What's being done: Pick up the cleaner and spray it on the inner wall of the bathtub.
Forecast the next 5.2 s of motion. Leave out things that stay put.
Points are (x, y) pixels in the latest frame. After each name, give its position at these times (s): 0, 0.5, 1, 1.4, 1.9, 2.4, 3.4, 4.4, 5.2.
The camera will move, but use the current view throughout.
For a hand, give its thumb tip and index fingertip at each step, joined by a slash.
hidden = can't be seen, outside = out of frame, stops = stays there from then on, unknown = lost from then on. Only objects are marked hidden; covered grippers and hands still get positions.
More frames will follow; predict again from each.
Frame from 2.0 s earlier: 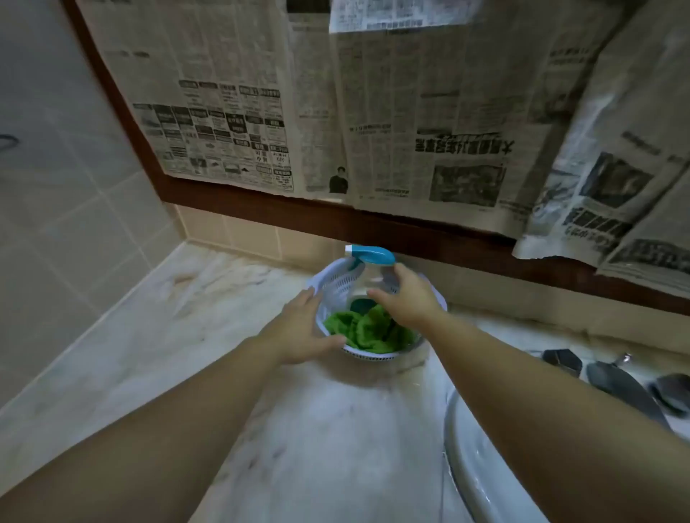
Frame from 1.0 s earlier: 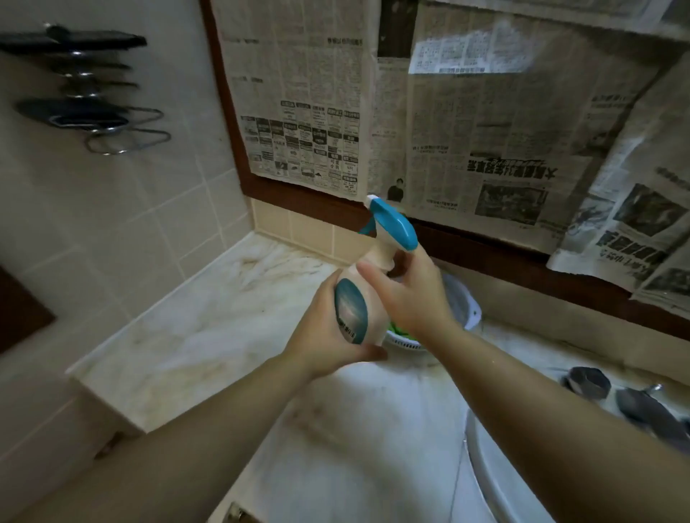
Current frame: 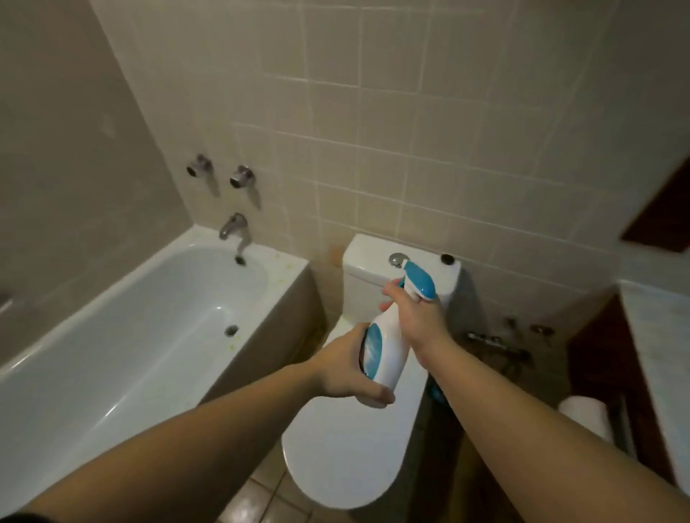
white spray bottle with blue nozzle: (389, 338) (222, 321) (218, 305) (205, 271) (169, 256) (126, 282) outside outside outside
left hand: (401, 388)/(391, 334) (214, 354)/(219, 317) (210, 328)/(215, 299) (202, 287)/(203, 268) (170, 271)/(166, 255) (131, 296)/(122, 283) outside outside outside
right hand: (385, 283)/(391, 287) (227, 290)/(229, 293) (224, 277)/(232, 283) (204, 247)/(213, 248) (162, 236)/(171, 235) (112, 262)/(119, 264) outside outside outside

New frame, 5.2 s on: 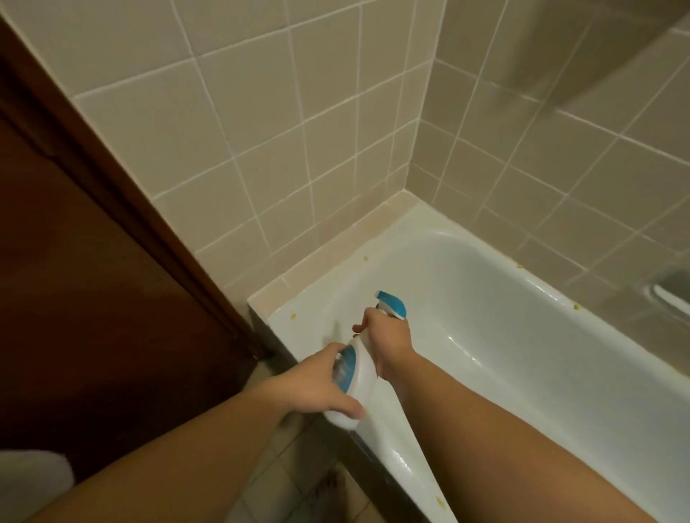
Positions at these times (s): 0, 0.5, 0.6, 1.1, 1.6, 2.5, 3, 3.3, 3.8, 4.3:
white spray bottle with blue nozzle: (361, 362) (347, 451) (353, 465) (396, 452) (454, 443) outside outside outside outside outside
left hand: (364, 412)/(352, 351) outside/(339, 438) outside/(343, 452) (385, 508)/(391, 429) (440, 480)/(451, 423) outside outside outside outside outside
right hand: (363, 324)/(365, 321) (344, 403)/(354, 396) (352, 415)/(364, 408) (411, 416)/(409, 407) (478, 418)/(479, 410) outside outside outside outside outside

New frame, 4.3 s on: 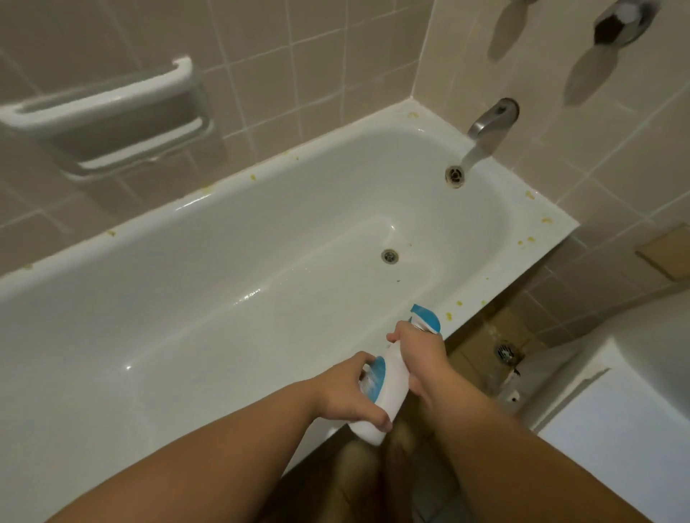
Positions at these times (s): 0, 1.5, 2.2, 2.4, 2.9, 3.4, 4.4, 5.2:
white spray bottle with blue nozzle: (390, 377) outside (396, 505) (444, 460) (567, 394) (534, 439) outside outside
left hand: (394, 421)/(382, 362) outside outside/(382, 482) (464, 519)/(431, 441) (586, 437)/(552, 378) (561, 492)/(520, 424) outside outside
right hand: (388, 336)/(400, 332) outside (383, 455)/(398, 437) (439, 416)/(446, 408) (570, 349)/(576, 351) (527, 389)/(536, 388) outside outside

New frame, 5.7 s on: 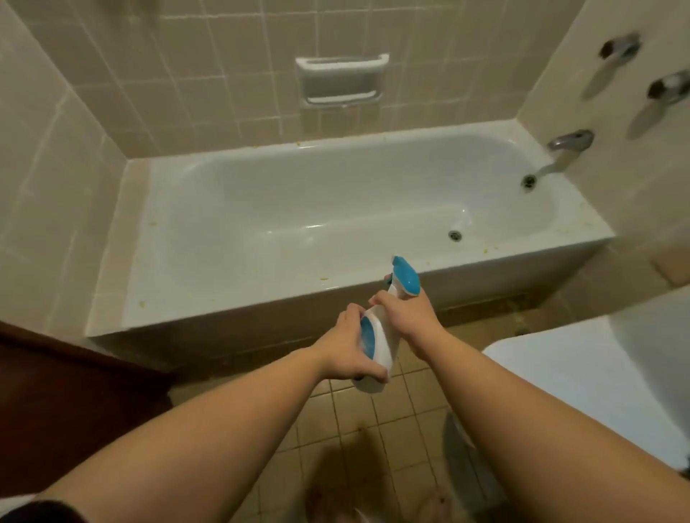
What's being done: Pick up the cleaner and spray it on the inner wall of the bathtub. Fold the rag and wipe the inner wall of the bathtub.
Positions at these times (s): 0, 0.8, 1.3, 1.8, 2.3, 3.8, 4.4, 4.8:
white spray bottle with blue nozzle: (383, 329) outside outside hidden hidden hidden hidden hidden
left hand: (391, 376)/(371, 319) outside outside unknown
right hand: (371, 301)/(382, 286) outside unknown

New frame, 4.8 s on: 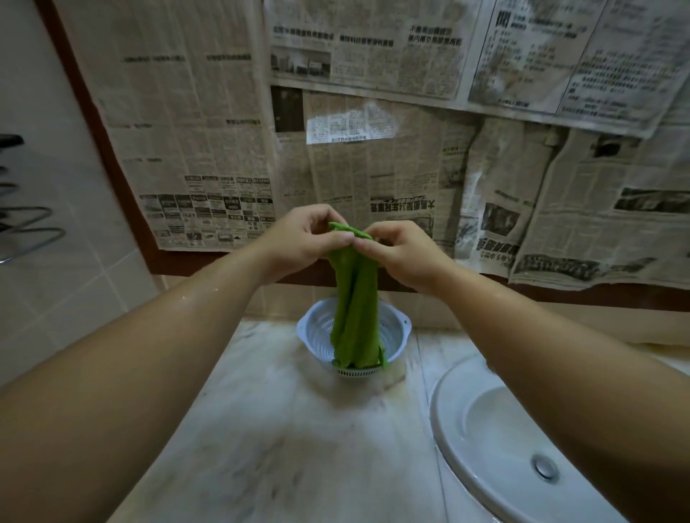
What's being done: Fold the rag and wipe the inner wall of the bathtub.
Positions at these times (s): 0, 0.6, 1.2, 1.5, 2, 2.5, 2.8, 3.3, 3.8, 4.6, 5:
green rag: (357, 302) (379, 305) (423, 305) (428, 281) (400, 390) (326, 361) (322, 398) outside outside (320, 466) (313, 466)
left hand: (350, 239)/(346, 236) (365, 259)/(349, 258) (368, 254)/(360, 233) (331, 284)/(323, 284) (236, 353)/(231, 349) (179, 291)/(164, 293) (183, 378)/(153, 370) outside outside (195, 460)/(195, 455) (255, 484)/(241, 455)
right hand: (350, 241)/(351, 251) (399, 253)/(404, 247) (440, 182)/(458, 192) (490, 116)/(497, 132) (480, 228)/(481, 232) (442, 236)/(448, 232) (452, 301)/(456, 298) (493, 506)/(500, 512) outside (402, 381)/(401, 379) (355, 445)/(355, 425)

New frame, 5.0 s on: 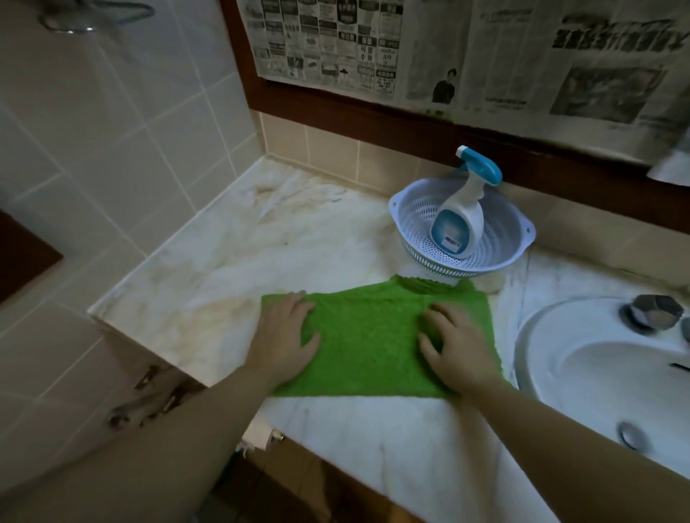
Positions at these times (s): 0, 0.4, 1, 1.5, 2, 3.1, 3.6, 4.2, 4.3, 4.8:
green rag: (374, 340) (378, 341) (396, 343) (393, 347) (440, 337) (447, 346) (450, 366) (440, 364) stops
left hand: (318, 335)/(309, 306) (309, 336)/(263, 328) (326, 348)/(324, 301) (310, 374)/(297, 369) (472, 375)/(463, 343) (413, 325)/(413, 313) (433, 374)/(426, 350) (413, 359)/(381, 334) (411, 361)/(384, 341) (439, 334)/(408, 317)
right hand: (422, 338)/(426, 319) (380, 346)/(386, 307) (372, 318)/(374, 297) (341, 303)/(347, 308) (465, 291)/(466, 296) (481, 327)/(484, 320) (481, 371)/(471, 334) (437, 393)/(451, 334) (432, 396)/(449, 336) (419, 408)/(441, 331)

